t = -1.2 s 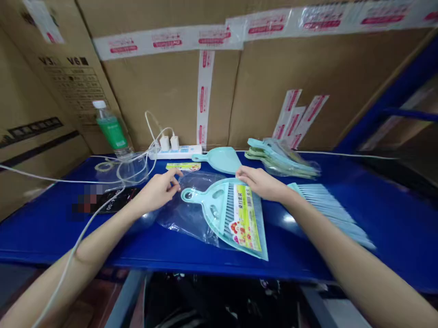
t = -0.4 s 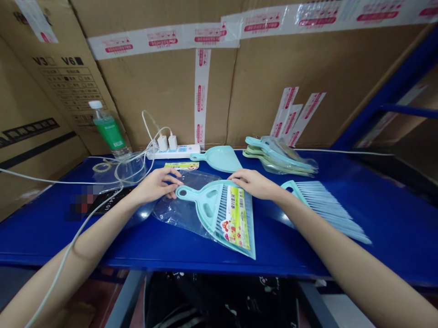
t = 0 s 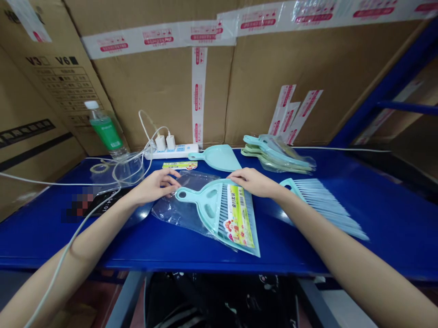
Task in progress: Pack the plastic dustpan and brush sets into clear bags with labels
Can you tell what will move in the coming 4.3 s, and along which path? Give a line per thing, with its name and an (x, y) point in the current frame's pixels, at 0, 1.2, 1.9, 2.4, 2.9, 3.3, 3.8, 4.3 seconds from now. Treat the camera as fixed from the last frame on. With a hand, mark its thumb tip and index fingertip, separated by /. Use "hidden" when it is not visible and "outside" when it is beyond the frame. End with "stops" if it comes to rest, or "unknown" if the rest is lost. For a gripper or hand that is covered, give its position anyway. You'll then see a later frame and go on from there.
light blue dustpan and brush set: (219, 210) (207, 202) (207, 199) (206, 198) (203, 197) (195, 196) (190, 198) (195, 196)
clear plastic bag: (191, 207) (195, 206) (196, 203) (196, 203) (198, 202) (201, 205) (203, 210) (210, 211)
yellow-green printed label card: (238, 216) (227, 207) (228, 201) (223, 198) (218, 198) (210, 197) (204, 202) (205, 202)
left hand: (179, 188)/(180, 180) (172, 186)/(174, 182) (174, 185)/(175, 182) (173, 186)/(175, 183) (168, 184)/(172, 182) (158, 186)/(168, 179) (153, 181)/(163, 174) (196, 209)/(199, 203)
right hand: (231, 178)/(224, 186) (226, 172)/(217, 177) (223, 195)/(223, 185) (222, 189)/(228, 180) (229, 189)/(229, 177) (230, 192)/(230, 177) (232, 194)/(228, 180) (232, 188)/(225, 184)

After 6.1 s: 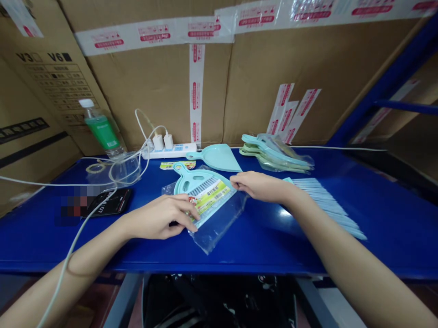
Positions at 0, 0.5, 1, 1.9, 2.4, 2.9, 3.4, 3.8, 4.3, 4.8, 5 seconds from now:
light blue dustpan and brush set: (200, 190) (202, 190) (202, 190) (206, 189) (206, 190) (208, 192) (209, 187) stops
left hand: (184, 224)/(198, 239) (185, 223)/(195, 238) (181, 221)/(190, 238) (186, 218)/(194, 226) (193, 221)/(204, 222) (192, 222)/(203, 225) (185, 208)/(203, 204) (191, 208)/(200, 207) (192, 208)/(198, 206) (193, 212)/(200, 211) (192, 213)/(201, 216)
right hand: (244, 189)/(241, 192) (231, 191)/(238, 189) (230, 197)/(238, 188) (238, 217)/(241, 195) (225, 187)/(219, 176) (228, 194)/(225, 184) (229, 188)/(224, 178) (224, 192)/(223, 177) (225, 209)/(217, 169) (224, 210)/(220, 165) (225, 211)/(223, 165)

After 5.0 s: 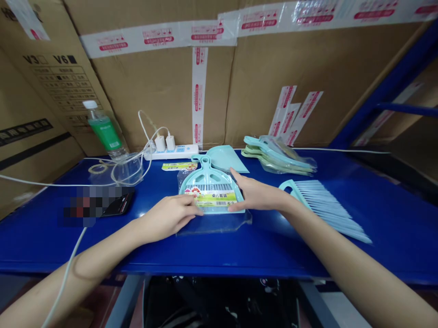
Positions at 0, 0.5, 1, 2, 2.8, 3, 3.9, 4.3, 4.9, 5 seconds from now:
left hand: (195, 214)/(203, 218) (178, 213)/(196, 217) (174, 223)/(177, 232) (191, 173)/(207, 171) (199, 171)/(205, 172) (198, 169)/(204, 172) (179, 215)/(194, 181) (179, 215)/(192, 186) (185, 216)/(194, 215) (187, 216)/(192, 218)
right hand: (227, 213)/(225, 166) (234, 216)/(226, 167) (237, 219)/(226, 170) (232, 195)/(224, 174) (234, 200)/(226, 175) (232, 207)/(225, 175) (242, 222)/(222, 175) (242, 218)/(221, 175) (236, 220)/(224, 212) (232, 221)/(227, 215)

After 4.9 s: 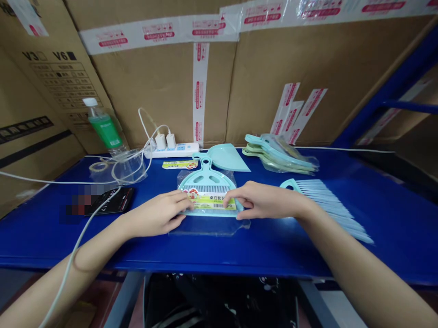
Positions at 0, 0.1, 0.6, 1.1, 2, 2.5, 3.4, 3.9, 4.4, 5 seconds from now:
clear plastic bag: (209, 204) (209, 204) (208, 204) (208, 204) (208, 200) (209, 195) stops
left hand: (185, 214)/(194, 214) (186, 215)/(192, 216) (189, 214)/(191, 221) (183, 217)/(204, 216) (185, 219)/(190, 215) (186, 205)/(189, 208) (187, 202)/(183, 209) (178, 201)/(186, 196) (179, 203)/(204, 204) (183, 201)/(207, 203)
right hand: (236, 219)/(224, 210) (232, 220)/(227, 214) (232, 215)/(230, 217) (228, 216)/(228, 212) (235, 218)/(238, 215) (235, 214)/(233, 210) (233, 205)/(236, 206) (238, 203)/(230, 201) (241, 203)/(229, 201) (227, 204)/(235, 203)

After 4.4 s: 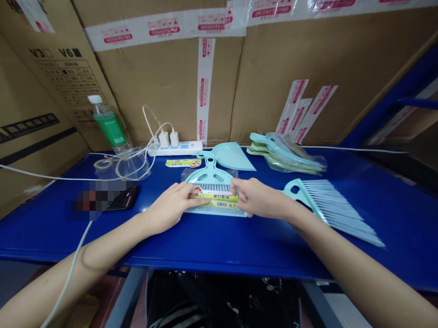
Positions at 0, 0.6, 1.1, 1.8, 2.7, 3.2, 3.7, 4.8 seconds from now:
left hand: (183, 201)/(208, 202) (187, 199)/(210, 201) (190, 201)/(210, 202) (191, 201)/(211, 201) (190, 202)/(207, 202) (187, 204)/(205, 202) (188, 202)/(206, 201) (175, 195)/(190, 201)
right hand: (246, 203)/(233, 200) (231, 203)/(240, 202) (239, 200)/(251, 208) (220, 210)/(214, 213) (219, 205)/(219, 208) (219, 207)/(214, 207) (221, 205)/(219, 209) (238, 201)/(254, 215)

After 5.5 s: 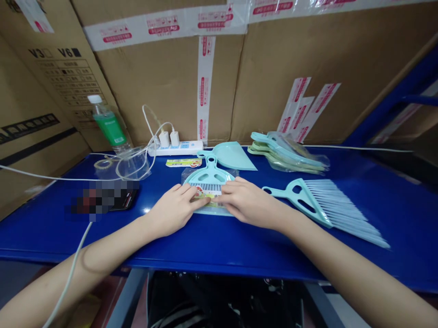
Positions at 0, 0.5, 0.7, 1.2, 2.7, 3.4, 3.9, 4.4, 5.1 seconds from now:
left hand: (192, 204)/(207, 200) (182, 196)/(198, 199) (177, 195)/(194, 200) (168, 191)/(186, 199) (190, 205)/(207, 200) (175, 196)/(189, 192) (172, 197)/(182, 198) (183, 200)/(197, 195) (179, 199)/(194, 195)
right hand: (223, 202)/(214, 206) (235, 201)/(219, 208) (240, 199)/(225, 208) (255, 196)/(240, 207) (220, 203)/(213, 205) (248, 197)/(237, 210) (248, 199)/(247, 213) (234, 196)/(219, 201) (237, 199)/(222, 208)

